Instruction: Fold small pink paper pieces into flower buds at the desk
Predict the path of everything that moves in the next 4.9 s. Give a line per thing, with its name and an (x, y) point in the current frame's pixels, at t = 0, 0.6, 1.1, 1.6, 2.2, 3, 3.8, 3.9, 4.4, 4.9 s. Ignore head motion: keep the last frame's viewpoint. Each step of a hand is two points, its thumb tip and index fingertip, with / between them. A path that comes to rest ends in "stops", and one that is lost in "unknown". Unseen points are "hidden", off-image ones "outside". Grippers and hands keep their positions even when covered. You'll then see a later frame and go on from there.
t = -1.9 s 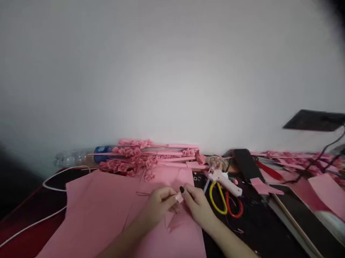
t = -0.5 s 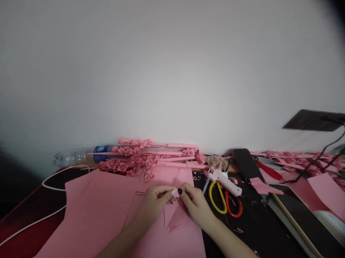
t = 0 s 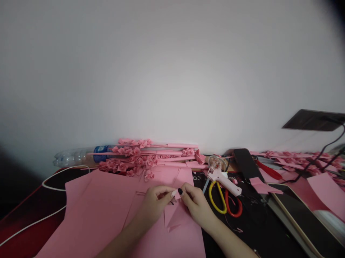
left hand: (176, 192)/(179, 195) (175, 190)/(174, 199) (180, 193)/(175, 203) (179, 193)/(175, 207) (182, 198)/(176, 207) (177, 192)/(175, 203) (178, 191)/(179, 196) (179, 191)/(179, 196) (177, 188)/(178, 193) (177, 188)/(176, 192)
right hand: (180, 190)/(184, 201) (180, 191)/(183, 204) (181, 193)/(186, 206) (180, 194)/(183, 207) (181, 190)/(186, 202) (181, 192)/(173, 190) (184, 190)/(176, 186) (184, 191)/(176, 187) (184, 195)/(173, 188) (184, 198)/(171, 186)

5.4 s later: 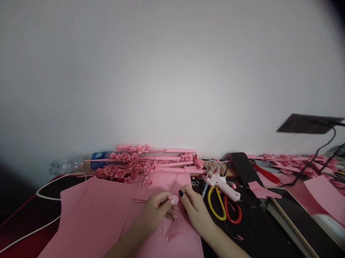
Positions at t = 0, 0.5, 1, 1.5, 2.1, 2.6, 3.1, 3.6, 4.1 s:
left hand: (177, 198)/(176, 207) (179, 201)/(174, 209) (178, 203)/(173, 210) (173, 195)/(175, 194) (173, 197)/(177, 196) (171, 199)/(177, 195) (173, 197)/(177, 193) (174, 193)/(173, 211) (176, 196)/(173, 213)
right hand: (181, 192)/(180, 201) (179, 197)/(181, 210) (177, 199)/(182, 211) (181, 195)/(186, 206) (179, 200)/(182, 211) (179, 202)/(183, 212) (181, 199)/(182, 208) stops

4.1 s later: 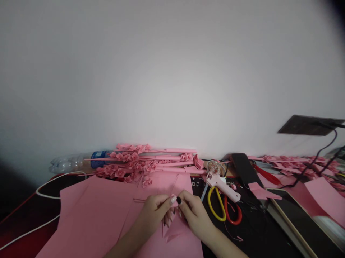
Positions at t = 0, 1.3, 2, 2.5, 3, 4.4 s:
left hand: (176, 196)/(173, 214) (173, 197)/(167, 211) (173, 198)/(172, 215) (174, 198)/(175, 208) (173, 198)/(177, 207) (175, 197)/(177, 202)
right hand: (178, 200)/(180, 210) (179, 197)/(182, 209) (176, 203)/(177, 214) (177, 200)/(179, 217) (179, 201)/(174, 195) (180, 198)/(173, 194)

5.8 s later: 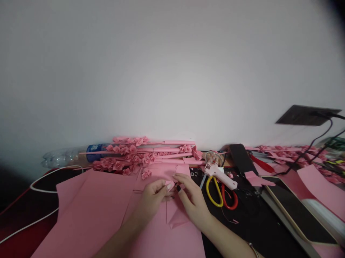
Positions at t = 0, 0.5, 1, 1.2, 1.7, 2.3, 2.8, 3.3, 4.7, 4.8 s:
small folded pink paper piece: (172, 186) (173, 193) (175, 187) (174, 186) (174, 187) (173, 187) (173, 188) (174, 187) (175, 193) (175, 193)
left hand: (174, 185)/(176, 187) (180, 192)/(175, 196) (173, 186)/(175, 185) (172, 186)/(175, 182) (172, 189)/(175, 180) (171, 189)/(175, 181) (169, 188)/(173, 186) (170, 189)/(173, 186) (174, 188)/(171, 202) (174, 188)/(171, 203)
right hand: (180, 189)/(173, 179) (177, 188)/(183, 199) (181, 183)/(184, 195) (179, 186)/(181, 196) (178, 187)/(181, 198) (178, 188)/(181, 198) (178, 190)/(179, 199) (178, 188)/(179, 196) (178, 189)/(177, 199) (178, 189)/(177, 199)

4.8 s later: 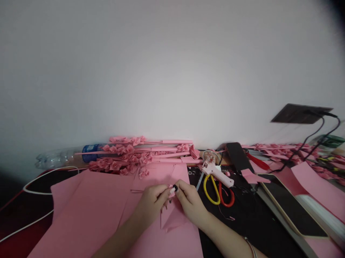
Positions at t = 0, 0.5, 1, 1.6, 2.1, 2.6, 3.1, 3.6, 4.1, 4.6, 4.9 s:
small folded pink paper piece: (172, 192) (172, 191) (173, 189) (171, 186) (171, 186) (171, 185) (170, 185) (171, 188) (171, 189) (171, 190) (170, 187)
left hand: (172, 187)/(168, 202) (172, 188)/(169, 203) (172, 188)/(172, 201) (172, 185)/(174, 190) (174, 184)/(173, 192) (173, 184)/(174, 190) (173, 184)/(174, 190) (173, 186)/(175, 191) (174, 186)/(176, 192) (175, 188)/(175, 193) (174, 186)/(173, 190)
right hand: (175, 188)/(174, 198) (177, 185)/(179, 195) (176, 185)/(178, 195) (178, 184)/(178, 188) (173, 189)/(175, 186) (174, 188)/(176, 188) (175, 188)/(176, 189) (177, 185)/(178, 189) stops

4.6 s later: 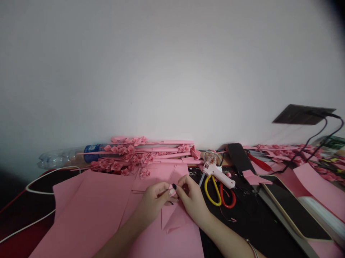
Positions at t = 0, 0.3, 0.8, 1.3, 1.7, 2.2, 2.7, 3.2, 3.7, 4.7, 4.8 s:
small folded pink paper piece: (172, 191) (171, 188) (172, 190) (175, 191) (173, 189) (172, 186) (171, 186) (171, 185) (170, 183) (173, 189) (173, 189)
left hand: (176, 189)/(176, 194) (176, 186)/(174, 190) (176, 188)/(173, 193) (175, 191)/(177, 196) (174, 186)/(174, 193) (173, 187)/(175, 192) (173, 185)/(174, 189) (175, 185)/(174, 189) (173, 184)/(173, 183) (176, 189)/(176, 185) (176, 189)/(176, 186)

